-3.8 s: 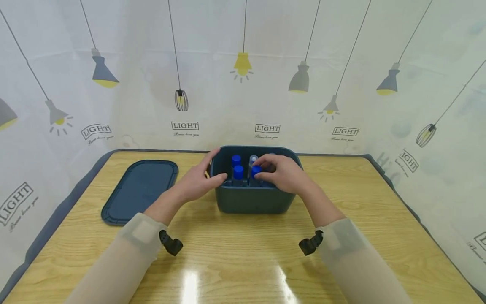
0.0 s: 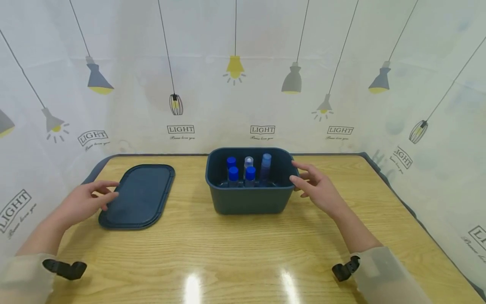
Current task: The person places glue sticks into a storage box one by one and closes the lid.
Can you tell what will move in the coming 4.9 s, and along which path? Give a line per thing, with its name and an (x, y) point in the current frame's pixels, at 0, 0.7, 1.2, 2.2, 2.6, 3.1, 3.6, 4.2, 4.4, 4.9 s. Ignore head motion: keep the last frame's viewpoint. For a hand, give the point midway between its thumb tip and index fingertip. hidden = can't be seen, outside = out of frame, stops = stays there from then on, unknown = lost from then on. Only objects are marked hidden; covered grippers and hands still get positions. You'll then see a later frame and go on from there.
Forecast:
dark blue box lid: (138, 196) (138, 195) (140, 195) (154, 183) (171, 153) (210, 135) (240, 136) (252, 149) (255, 154) (252, 165)
left hand: (127, 186) (116, 198) (117, 192) (133, 166) (153, 145) (189, 132) (220, 137) (234, 154) (236, 164) (231, 187)
right hand: (290, 169) (290, 169) (291, 169) (291, 169) (291, 169) (291, 169) (292, 169) (298, 154) (291, 160) (290, 178)

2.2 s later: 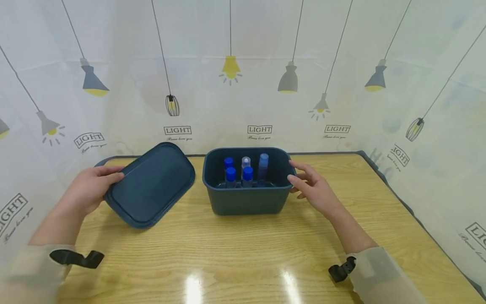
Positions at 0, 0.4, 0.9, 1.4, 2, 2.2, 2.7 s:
dark blue box lid: (150, 185) (167, 154) (205, 136) (236, 137) (248, 149) (251, 154) (248, 165)
left hand: (130, 168) (149, 147) (185, 133) (216, 138) (230, 154) (233, 164) (229, 188)
right hand: (288, 169) (288, 169) (289, 169) (289, 169) (294, 154) (288, 159) (287, 178)

